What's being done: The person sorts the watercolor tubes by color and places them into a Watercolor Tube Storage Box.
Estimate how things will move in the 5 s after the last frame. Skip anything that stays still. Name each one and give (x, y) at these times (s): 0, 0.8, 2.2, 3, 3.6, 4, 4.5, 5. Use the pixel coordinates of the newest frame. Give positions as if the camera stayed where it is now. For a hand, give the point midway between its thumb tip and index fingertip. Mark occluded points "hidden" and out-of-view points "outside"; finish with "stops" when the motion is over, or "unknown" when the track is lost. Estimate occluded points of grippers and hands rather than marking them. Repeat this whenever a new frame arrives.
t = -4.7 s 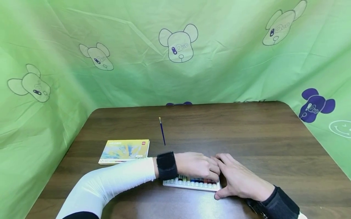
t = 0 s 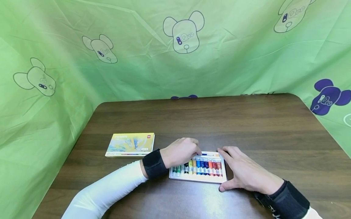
blue paintbrush: (202, 155) (203, 154) (193, 154) stops
yellow watercolor box sleeve: (130, 145) (130, 145) (130, 144) (130, 151) (141, 162) (145, 165) stops
left hand: (204, 157) (205, 158) (137, 148) (135, 153) (144, 165) (148, 167) stops

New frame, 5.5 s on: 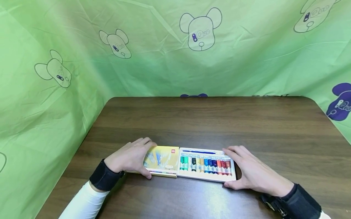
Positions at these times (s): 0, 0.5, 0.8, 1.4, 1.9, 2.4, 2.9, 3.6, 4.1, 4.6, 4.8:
yellow watercolor box sleeve: (153, 160) (153, 158) (154, 157) (154, 157) (156, 159) (156, 159) (157, 160) (156, 160) (158, 161) (159, 162) (160, 163)
left hand: (157, 163) (159, 160) (159, 159) (159, 159) (161, 162) (179, 169) (181, 169) (179, 165) (181, 166) (183, 169) (184, 170)

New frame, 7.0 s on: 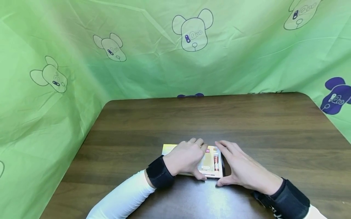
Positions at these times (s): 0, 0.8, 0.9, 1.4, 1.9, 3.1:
left hand: (210, 164) (173, 161) (167, 161) (166, 160) (168, 161) (172, 160)

